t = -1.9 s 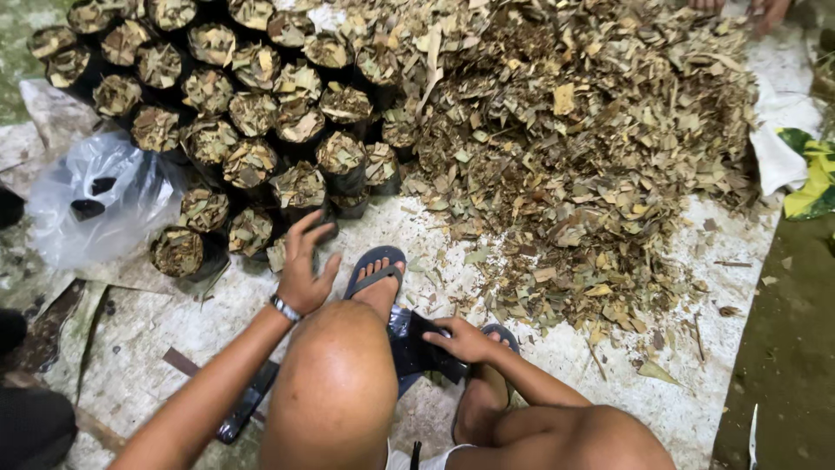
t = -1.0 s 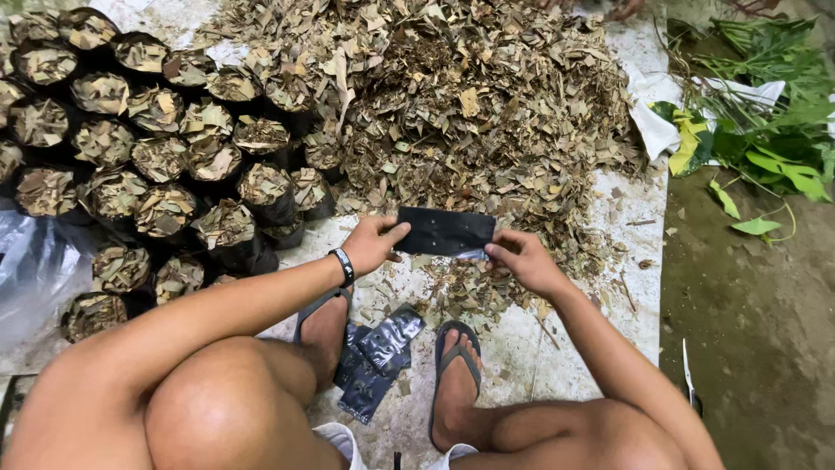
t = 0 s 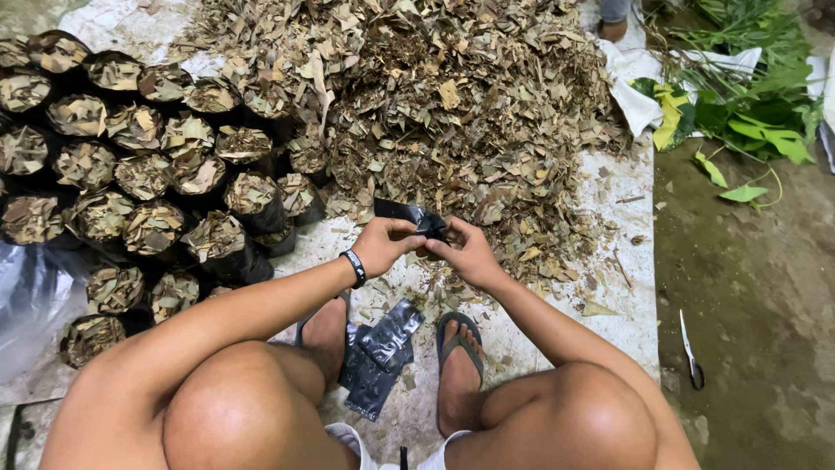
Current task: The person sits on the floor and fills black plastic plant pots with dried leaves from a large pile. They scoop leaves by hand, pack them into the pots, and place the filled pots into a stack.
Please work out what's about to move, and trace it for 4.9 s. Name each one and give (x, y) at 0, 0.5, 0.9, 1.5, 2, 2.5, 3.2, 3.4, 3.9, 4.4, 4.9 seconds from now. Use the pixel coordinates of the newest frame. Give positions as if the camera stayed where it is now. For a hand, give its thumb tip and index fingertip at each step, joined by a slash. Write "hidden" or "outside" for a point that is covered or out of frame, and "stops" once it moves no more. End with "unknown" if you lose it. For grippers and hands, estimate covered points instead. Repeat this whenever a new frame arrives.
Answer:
black plastic plant bag: (412, 219) (429, 235) (424, 236) (428, 245) (430, 238) (433, 243) (428, 246) (428, 248) (432, 238) (430, 253) (446, 236)
left hand: (421, 240)/(423, 239) (409, 231)/(403, 225) (390, 237)/(390, 228) (390, 239)/(396, 232) (396, 244)/(404, 226) (404, 248)/(412, 229) (411, 243)/(401, 231) (402, 253)/(407, 232) (410, 243)/(415, 230) (420, 243)/(427, 236) (432, 239)/(438, 231)
right hand: (433, 243)/(431, 235) (445, 242)/(454, 245) (462, 251)/(463, 250) (462, 250)/(460, 235) (464, 244)/(460, 227) (458, 238)/(458, 234) (446, 248)/(449, 236) (455, 243)/(452, 232) (428, 270)/(420, 261) (434, 278)/(430, 273) (432, 259)/(429, 255)

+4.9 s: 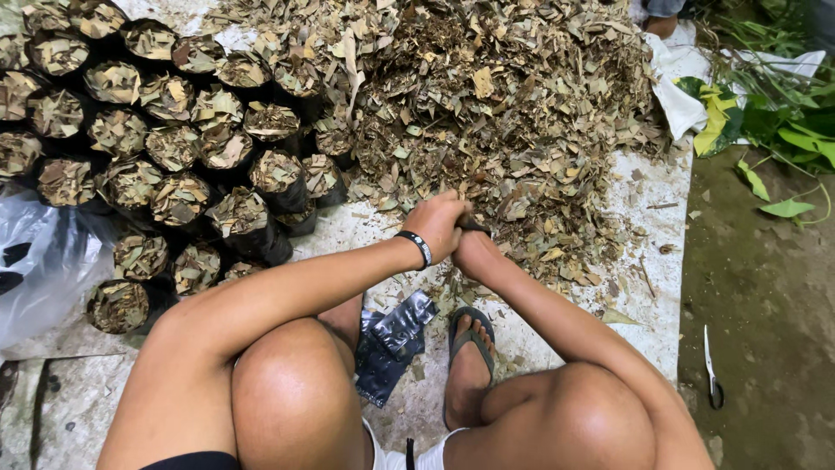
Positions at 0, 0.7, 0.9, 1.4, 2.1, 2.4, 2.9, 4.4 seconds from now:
black plastic plant bag: (470, 225) (491, 201) (485, 193) (485, 193) (480, 221) (504, 188) (490, 189) (493, 214)
left hand: (456, 226)/(463, 218) (468, 237)/(464, 215) (465, 229)/(457, 205) (465, 220)/(469, 195) (467, 231)/(474, 213) (476, 238)/(463, 185) (467, 214)/(475, 192) (459, 248)/(462, 212)
right hand: (452, 247)/(449, 243) (477, 197)/(472, 199) (483, 192)/(477, 188) (465, 209)/(461, 196) (440, 229)/(440, 219) (502, 181)/(488, 178) (473, 205)/(470, 202) (497, 204)/(483, 199)

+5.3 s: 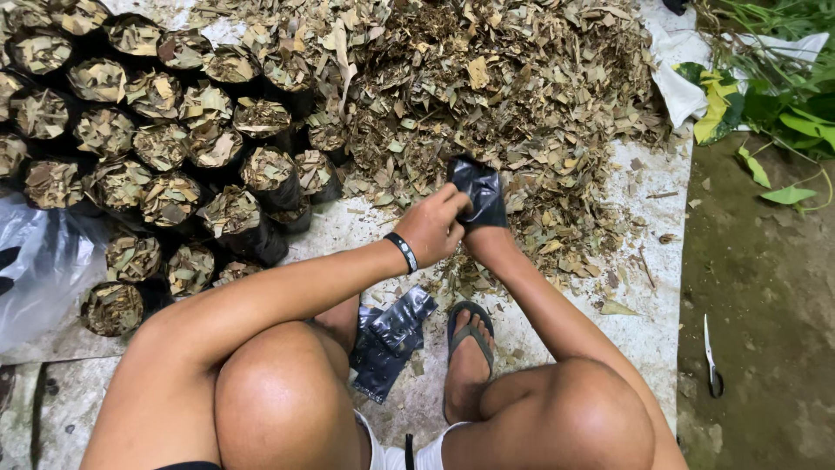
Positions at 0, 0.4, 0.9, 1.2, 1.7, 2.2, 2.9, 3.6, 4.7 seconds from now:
black plastic plant bag: (478, 193) (482, 232) (470, 255) (467, 252) (464, 233) (459, 229) (445, 255) (446, 288) (499, 188)
left hand: (455, 225)/(463, 209) (460, 220)/(462, 202) (442, 232)/(439, 221) (435, 222)/(432, 222) (427, 209)/(423, 205) (427, 228)/(426, 214) (415, 243)/(416, 232) (421, 261)/(428, 258) (519, 227)/(506, 194)
right hand: (460, 224)/(455, 215) (449, 235)/(446, 219) (452, 266)/(446, 244) (448, 271)/(443, 246) (496, 239)/(472, 232) (471, 237)/(465, 223) (472, 266)/(468, 271) (431, 298)/(427, 286) (489, 170)/(477, 163)

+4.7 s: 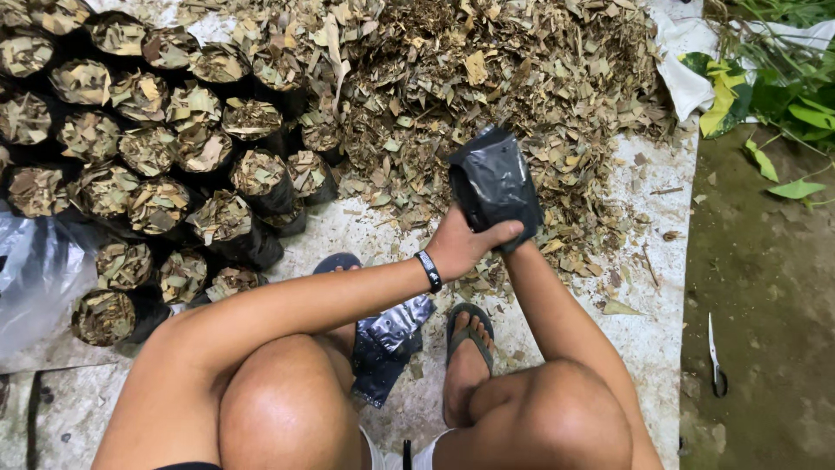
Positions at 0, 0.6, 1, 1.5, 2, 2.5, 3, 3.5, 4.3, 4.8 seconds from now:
black plastic plant bag: (496, 185) (531, 192) (531, 190) (528, 193) (472, 242) (441, 281) (412, 272) (416, 271) (413, 263) (411, 262)
flat folded black plastic bag: (401, 319) (401, 319) (401, 319) (401, 319) (401, 319) (401, 319) (401, 319) (401, 319) (401, 319) (402, 345)
left hand: (516, 228)/(503, 192) (503, 246)/(495, 221) (495, 231)/(498, 220) (505, 258)/(499, 242) (462, 240)/(482, 220) (434, 269)/(438, 270) (384, 272)/(412, 257) (389, 275)/(416, 260) (385, 270)/(410, 250) (383, 272)/(408, 253)
right hand: (486, 166)/(473, 158) (502, 167)/(491, 159) (500, 167)/(489, 157) (499, 167)/(488, 159) (452, 262)/(451, 261) (430, 302)/(433, 302) (506, 284)/(552, 253) (478, 219)/(509, 207) (445, 266)/(442, 253) (416, 345)/(403, 314)

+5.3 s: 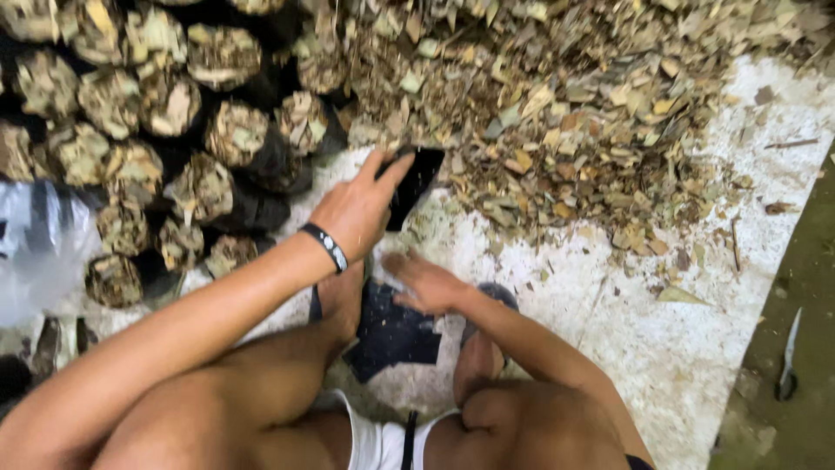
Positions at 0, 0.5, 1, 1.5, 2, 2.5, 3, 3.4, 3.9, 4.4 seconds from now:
black plastic plant bag: (411, 185) (386, 224) (443, 187) (438, 190) (435, 189) (431, 200) (426, 211) (423, 220) stops
left hand: (377, 211)/(408, 154) (362, 230)/(395, 193) (421, 202)/(441, 160) (419, 197)/(440, 166) (422, 194)/(440, 165) (492, 197)/(490, 146) (503, 181)/(507, 178) (442, 90)/(497, 105) (484, 184)/(510, 136) (457, 177)/(462, 128)
right hand: (398, 298)/(387, 259) (491, 136)/(497, 136) (510, 167)/(493, 80) (520, 131)/(493, 116) (524, 126)/(564, 61) (671, 156)/(561, 68) (678, 221)/(575, 84) (708, 164)/(570, 73) (468, 214)/(467, 171) (478, 209)/(463, 153)

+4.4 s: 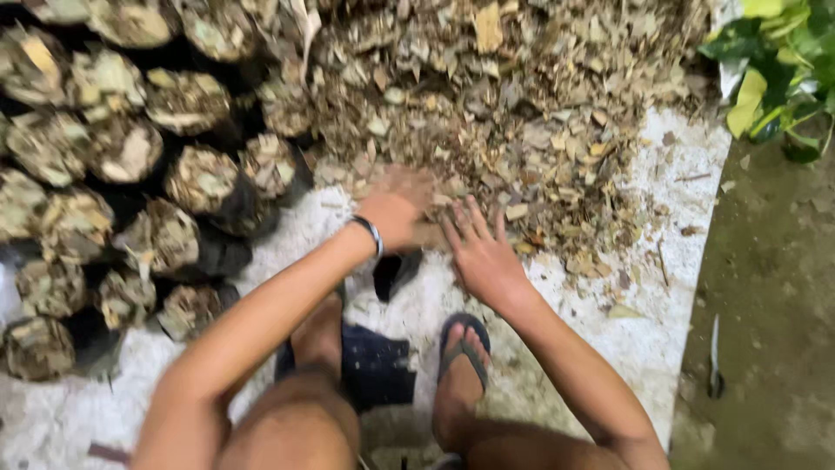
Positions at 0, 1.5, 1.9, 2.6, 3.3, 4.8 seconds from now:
black plastic plant bag: (395, 273) (392, 273) (406, 267) (397, 259) (403, 255) (400, 218)
left hand: (437, 234)/(440, 188) (378, 265)/(375, 250) (387, 270)/(404, 264) (375, 268)/(391, 234) (379, 259)/(392, 229) (375, 229)/(383, 192)
right hand: (456, 263)/(442, 211) (395, 300)/(405, 286) (417, 270)/(424, 266) (456, 225)/(474, 146) (476, 192)/(448, 171) (450, 236)/(439, 153)

